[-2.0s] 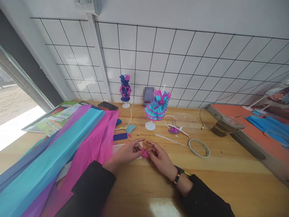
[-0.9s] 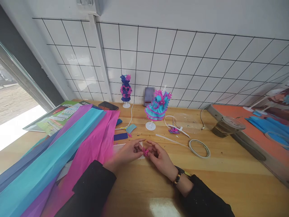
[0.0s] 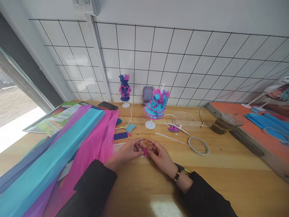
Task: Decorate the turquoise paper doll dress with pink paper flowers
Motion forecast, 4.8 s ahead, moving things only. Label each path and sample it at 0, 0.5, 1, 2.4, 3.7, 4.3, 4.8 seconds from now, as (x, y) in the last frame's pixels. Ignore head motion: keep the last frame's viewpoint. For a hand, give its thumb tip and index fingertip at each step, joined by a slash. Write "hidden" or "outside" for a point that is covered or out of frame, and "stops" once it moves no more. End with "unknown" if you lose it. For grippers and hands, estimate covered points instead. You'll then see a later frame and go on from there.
left hand: (144, 153)/(146, 140) (146, 159)/(147, 153) (148, 162)/(150, 153) (148, 161)/(146, 157) (145, 157)/(144, 152) (145, 157)/(145, 154) (145, 150)/(145, 142)

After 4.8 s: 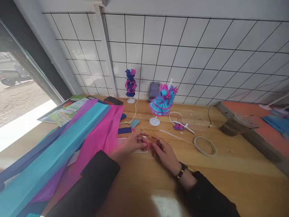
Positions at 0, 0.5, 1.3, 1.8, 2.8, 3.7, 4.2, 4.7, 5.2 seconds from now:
small pink paper flower: (148, 145) (148, 146) (146, 142) (147, 141) (142, 137) (142, 138) (142, 138) (142, 137) (145, 143)
yellow and black thread snips: hidden hidden (182, 165) (172, 169) (149, 154) (149, 155) (150, 155) (160, 152) (162, 154)
left hand: (148, 145)/(148, 137) (148, 142)/(148, 136) (147, 142)/(146, 134) (145, 139)/(144, 130) (145, 138)/(143, 129) (146, 139)/(144, 129) (145, 139)/(144, 129) (142, 135)/(141, 128) (147, 147)/(150, 137)
right hand: (153, 143)/(151, 138) (151, 148)/(149, 137) (183, 166)/(178, 161) (169, 157)/(166, 159) (150, 138)/(142, 147) (149, 138)/(144, 147) (151, 139)/(144, 147) (156, 138)/(150, 146) (157, 140)/(153, 151)

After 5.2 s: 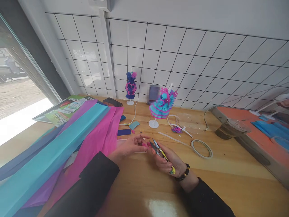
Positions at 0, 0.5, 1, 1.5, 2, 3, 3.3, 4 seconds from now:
yellow and black thread snips: (163, 156) (166, 153) (162, 142) (170, 146) stops
left hand: (147, 149)/(150, 139) (147, 146)/(148, 137) (147, 144)/(146, 136) (148, 146)/(149, 139) (147, 141)/(145, 136) (145, 139)/(145, 130) (150, 145)/(148, 133) (148, 144)/(147, 133)
right hand: (157, 142)/(153, 153) (160, 140)/(155, 152) (158, 144)/(157, 139) (154, 146)/(155, 137) (155, 144)/(157, 137) (155, 143)/(158, 136) (154, 144)/(156, 137) (153, 144)/(155, 137)

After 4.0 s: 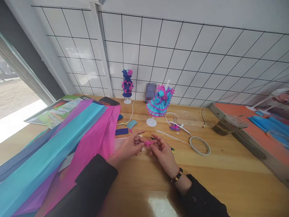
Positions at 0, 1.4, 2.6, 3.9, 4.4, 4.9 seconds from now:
left hand: (145, 143)/(145, 132) (148, 144)/(146, 132) (146, 144)/(145, 131) (147, 145)/(148, 145) stops

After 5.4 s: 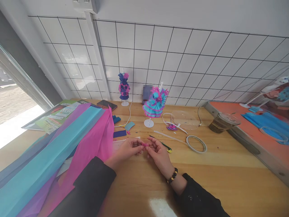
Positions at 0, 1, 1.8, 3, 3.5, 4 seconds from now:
small pink paper flower: (145, 145) (145, 147) (145, 146) (145, 153) (144, 148) (139, 147)
left hand: (145, 148)/(146, 147) (145, 147)/(145, 136) (137, 136)/(138, 130) (133, 131)/(136, 130) (132, 131)/(136, 130) (128, 130)/(133, 127)
right hand: (146, 146)/(148, 139) (147, 146)/(148, 138) (147, 146)/(148, 139) (148, 150)/(146, 141) (147, 147)/(147, 135) (141, 148)/(140, 137)

